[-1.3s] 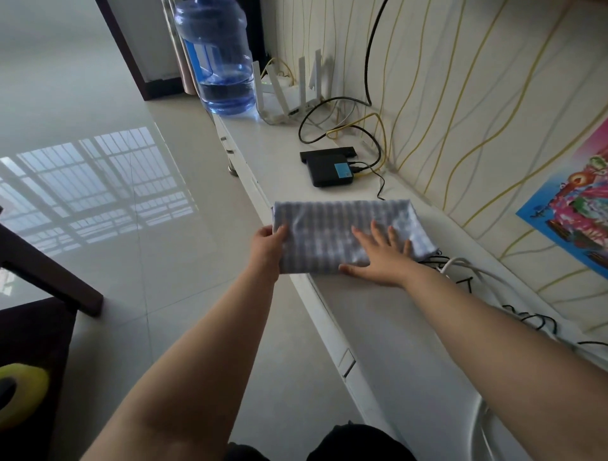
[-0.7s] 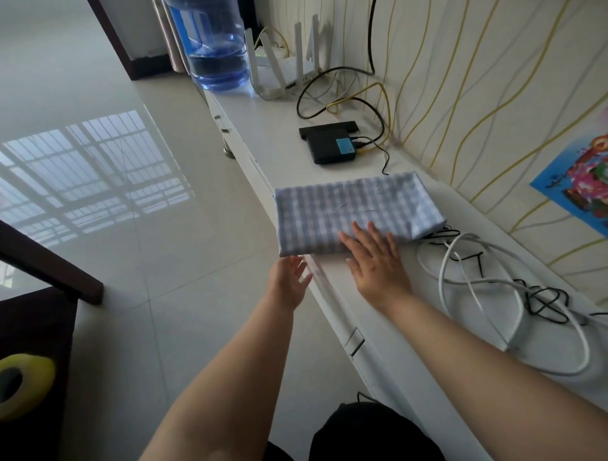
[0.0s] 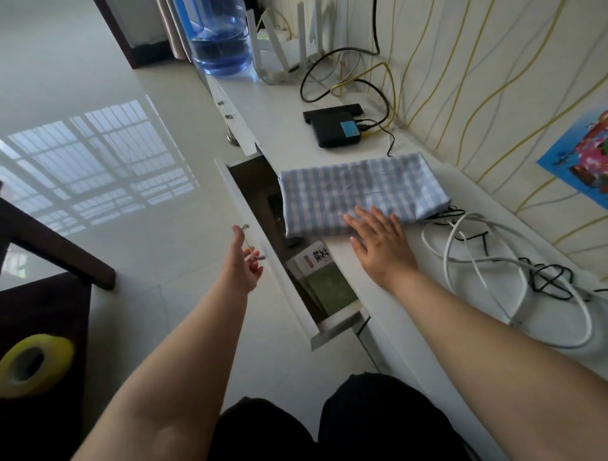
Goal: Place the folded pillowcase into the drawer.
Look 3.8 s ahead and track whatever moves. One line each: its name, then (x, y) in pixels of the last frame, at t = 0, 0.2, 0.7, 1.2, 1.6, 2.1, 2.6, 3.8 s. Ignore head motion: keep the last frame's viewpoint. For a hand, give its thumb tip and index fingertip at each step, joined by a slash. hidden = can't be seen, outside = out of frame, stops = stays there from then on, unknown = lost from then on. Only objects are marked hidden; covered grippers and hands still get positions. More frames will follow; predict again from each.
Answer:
blue-gray checked pillowcase: (359, 195) (359, 195) (359, 195) (357, 206) (362, 225) (286, 219) (297, 232) hidden
white-fronted wooden drawer: (283, 249) (269, 260) (267, 263) (261, 272) (261, 272) (261, 272) (261, 272) (298, 241)
left hand: (239, 224)/(260, 247) (222, 237)/(228, 261) (242, 270)/(208, 269) (309, 245)/(305, 238) (262, 230)/(292, 259) (267, 230)/(266, 216) (290, 221)/(271, 225) (278, 221)/(298, 225)
right hand: (354, 237)/(348, 213) (354, 238)/(348, 214) (353, 238)/(347, 214) (373, 218)/(375, 246) (361, 228)/(381, 222) (313, 201)/(324, 199) (337, 235)/(340, 213) (344, 238)/(345, 215)

